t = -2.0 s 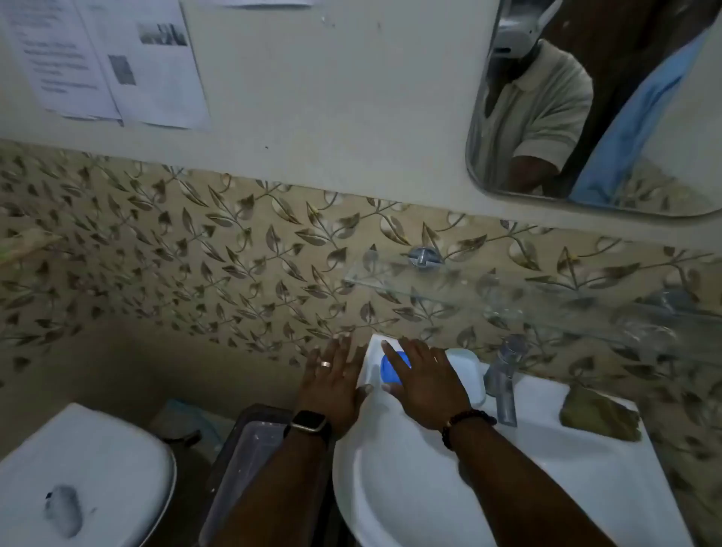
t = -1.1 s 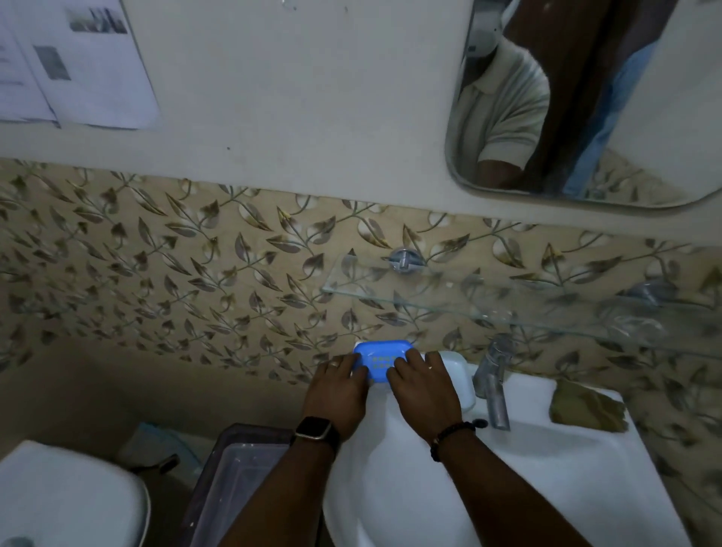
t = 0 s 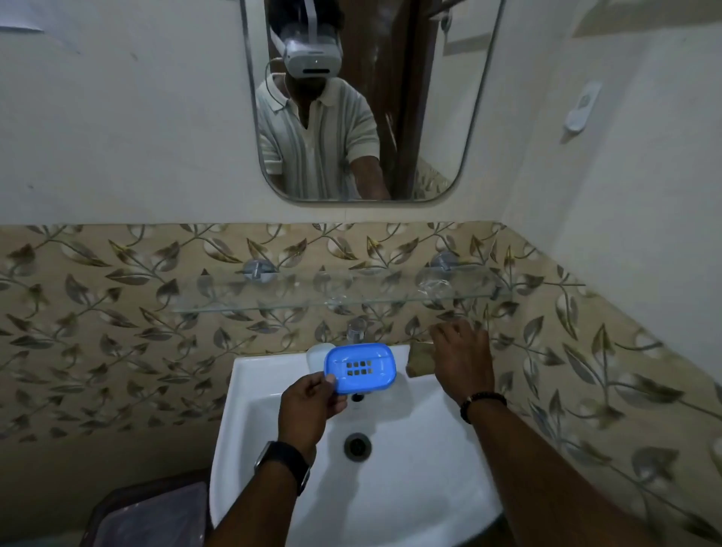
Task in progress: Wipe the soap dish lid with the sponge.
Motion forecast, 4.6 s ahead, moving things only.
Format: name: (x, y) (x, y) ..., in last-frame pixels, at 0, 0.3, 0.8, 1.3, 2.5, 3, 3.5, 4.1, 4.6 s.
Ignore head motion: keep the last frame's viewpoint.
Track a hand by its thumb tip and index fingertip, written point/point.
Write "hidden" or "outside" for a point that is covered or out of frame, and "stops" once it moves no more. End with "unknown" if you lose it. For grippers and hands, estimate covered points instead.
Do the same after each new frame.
blue perforated soap dish half: (360, 368) (356, 374) (355, 376) (368, 370) (347, 391) (347, 382) (343, 389) (350, 388) (353, 387)
olive green scouring sponge: (423, 359) (421, 357) (424, 361) (379, 345) (353, 381) (349, 392) (352, 402) (351, 398) (362, 397)
left hand: (331, 378)/(337, 379) (327, 387)/(333, 386) (326, 386)/(330, 387) (345, 376)/(350, 376) (343, 390)/(354, 389) (334, 390)/(342, 386) (320, 395)/(322, 390) (336, 398)/(340, 394) (342, 393)/(343, 392)
right hand: (450, 359)/(440, 342) (439, 360)/(430, 346) (441, 370)/(436, 372) (396, 356)/(386, 352) (356, 374)/(356, 384) (361, 389)/(360, 393) (359, 397)/(364, 400) (361, 398)/(359, 400) (369, 390)/(366, 404)

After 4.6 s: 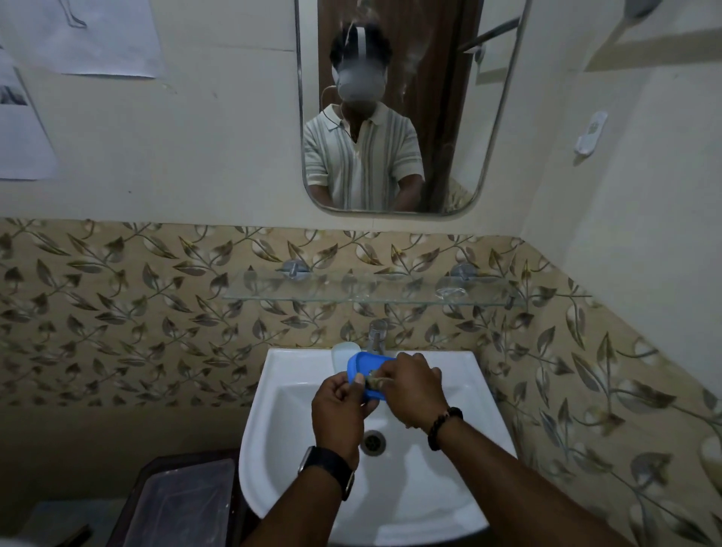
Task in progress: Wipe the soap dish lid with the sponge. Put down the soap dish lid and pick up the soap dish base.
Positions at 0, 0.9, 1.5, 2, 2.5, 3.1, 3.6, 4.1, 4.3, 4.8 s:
blue perforated soap dish half: (368, 372) (364, 376) (348, 382) (357, 384) (317, 357) (288, 354) (297, 369) stops
white soap dish half with yellow pattern: (344, 356) (344, 356) (344, 356) (344, 356) (344, 356) (344, 356) (344, 356) (344, 354) (338, 354) (333, 382)
olive green scouring sponge: (376, 383) (410, 374) (452, 367) (450, 381) stops
left hand: (357, 377)/(359, 376) (338, 382)/(342, 380) (323, 390)/(325, 386) (333, 390)/(335, 386) (292, 369)/(298, 365) (273, 367)/(266, 357) (290, 387)/(278, 362) (311, 408)/(306, 382) (303, 393)/(300, 379) (320, 371)/(315, 376)
right hand: (381, 376)/(378, 388) (419, 355)/(411, 352) (467, 339)/(470, 327) (459, 383)/(459, 366) (331, 372)/(331, 363) (313, 368)/(304, 364) (329, 388)/(323, 375) (349, 389)/(347, 395) (348, 399)/(345, 398) (341, 384)/(342, 390)

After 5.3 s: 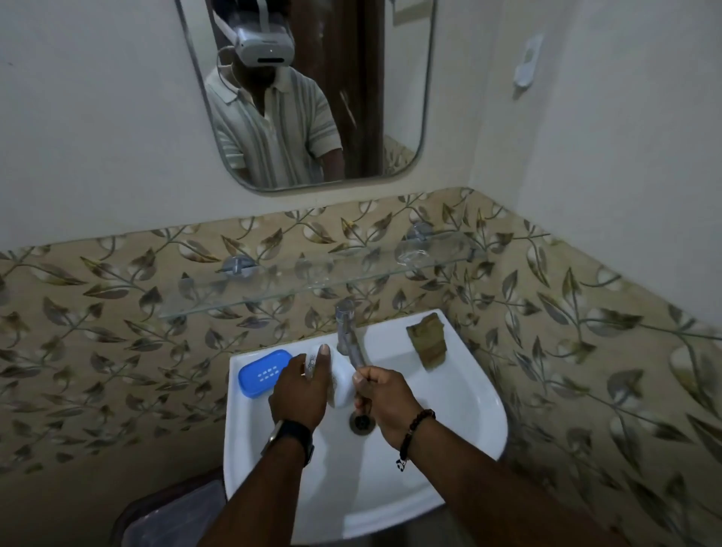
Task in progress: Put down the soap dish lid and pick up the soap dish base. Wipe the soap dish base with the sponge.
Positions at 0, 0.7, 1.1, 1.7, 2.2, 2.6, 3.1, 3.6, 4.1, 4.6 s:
white soap dish half with yellow pattern: (335, 378) (356, 341) (338, 346) (341, 344) (356, 350) (343, 354) (339, 358) (324, 353) (329, 359) (351, 310)
olive green scouring sponge: (428, 341) (428, 341) (424, 340) (398, 303) (358, 341) (346, 351) (341, 351) (320, 374) (333, 339) (364, 353)
left hand: (320, 346)/(321, 373) (336, 356)/(334, 341) (322, 367)/(315, 349) (318, 356)/(311, 341) (343, 350)/(340, 335) (331, 356)/(328, 341) (317, 362)/(318, 344) (301, 368)/(305, 342) (321, 341)/(331, 360) (323, 334)/(344, 339)
right hand: (355, 377)/(348, 385) (389, 342)/(380, 337) (425, 337)/(424, 323) (412, 305)/(410, 302) (381, 334)/(368, 339) (366, 354)/(346, 359) (365, 352)/(355, 345) (347, 395)/(334, 382) (349, 363)/(325, 338) (371, 322)/(361, 320)

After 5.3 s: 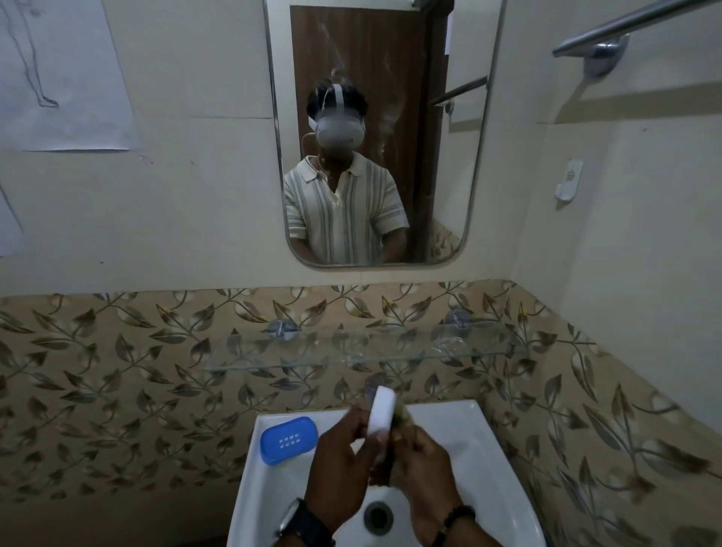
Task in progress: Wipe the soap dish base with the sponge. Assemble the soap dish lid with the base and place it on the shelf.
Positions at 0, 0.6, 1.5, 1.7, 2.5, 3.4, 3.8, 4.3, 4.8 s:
blue perforated soap dish half: (289, 440) (289, 440) (289, 440) (289, 440) (289, 440) (289, 440) (278, 435) (298, 470) (325, 455)
white soap dish half with yellow pattern: (382, 420) (386, 443) (332, 430) (340, 431) (347, 440) (235, 520) (227, 525) (259, 464) (292, 460)
olive green scouring sponge: (398, 434) (426, 470) (438, 468) (454, 443) (460, 414) stops
left hand: (385, 427)/(384, 434) (382, 500)/(407, 495) (317, 472)/(329, 458) (326, 468)/(337, 455) (332, 480)/(344, 463) (203, 536)/(209, 534) (193, 543)/(201, 538) (251, 474)/(260, 463) (293, 465)/(305, 452)
right hand: (391, 431)/(383, 424) (410, 477)/(413, 449) (438, 464)/(434, 453) (453, 438)/(449, 426) (365, 476)/(361, 443) (291, 440)/(280, 403) (308, 445)/(293, 433) (305, 437)/(289, 437) (336, 422)/(331, 428)

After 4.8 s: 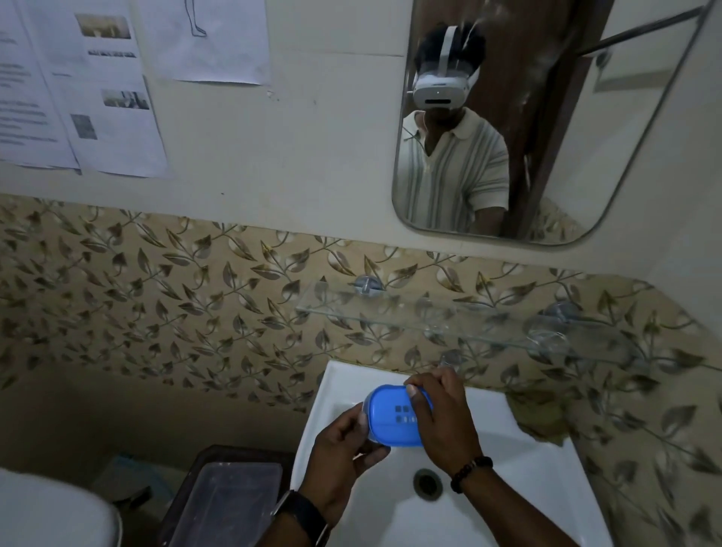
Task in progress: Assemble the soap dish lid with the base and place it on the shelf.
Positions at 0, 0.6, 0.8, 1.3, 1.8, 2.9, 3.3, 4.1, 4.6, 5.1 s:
blue perforated soap dish half: (398, 415) (405, 420) (412, 415) (418, 427) (446, 410) (468, 388) (470, 386) (476, 381) (486, 373) (470, 315)
white soap dish half with yellow pattern: (368, 411) (389, 401) (397, 398) (416, 390) (447, 386) (468, 357) (468, 355) (475, 351) (488, 350) (471, 295)
left hand: (370, 415)/(380, 407) (386, 425)/(386, 411) (387, 417)/(385, 398) (401, 413)/(397, 392) (448, 421)/(430, 350) (445, 354)/(426, 312) (450, 356)/(432, 316) (450, 347)/(436, 316) (483, 372)/(466, 327) (469, 316)/(457, 279)
right hand: (415, 387)/(408, 391) (419, 394)/(422, 377) (436, 395)/(427, 382) (433, 414)/(431, 379) (460, 411)/(462, 371) (489, 412)/(493, 340) (510, 395)/(501, 335) (501, 394)/(509, 337) (512, 381)/(515, 333) (479, 317)/(491, 280)

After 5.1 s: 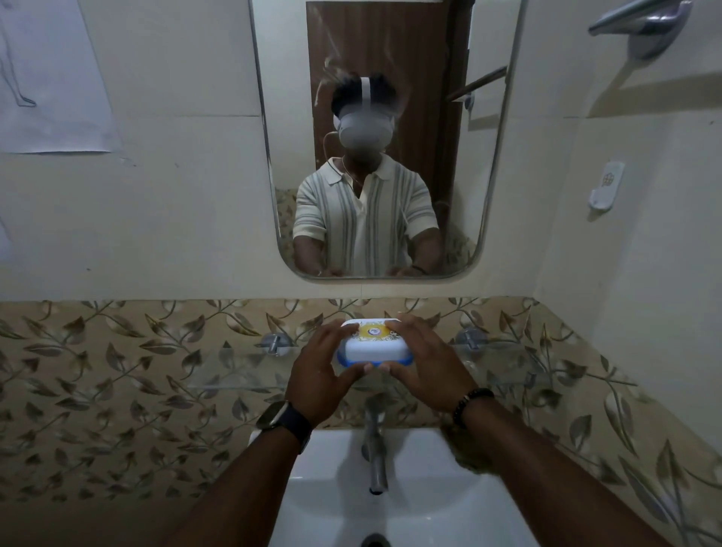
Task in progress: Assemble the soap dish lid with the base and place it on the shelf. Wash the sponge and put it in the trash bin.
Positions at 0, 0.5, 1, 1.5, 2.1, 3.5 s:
olive green scouring sponge: (466, 451) (467, 449) (467, 448) (468, 447) (395, 459) outside
left hand: (371, 366)/(355, 328) (366, 373)/(351, 334) (434, 501)/(437, 450) (433, 541)/(436, 488) (375, 467)/(376, 465) outside
right hand: (383, 364)/(390, 322) (387, 377)/(395, 334) (450, 451)/(448, 418) (475, 473)/(462, 457) (409, 462)/(403, 446) outside

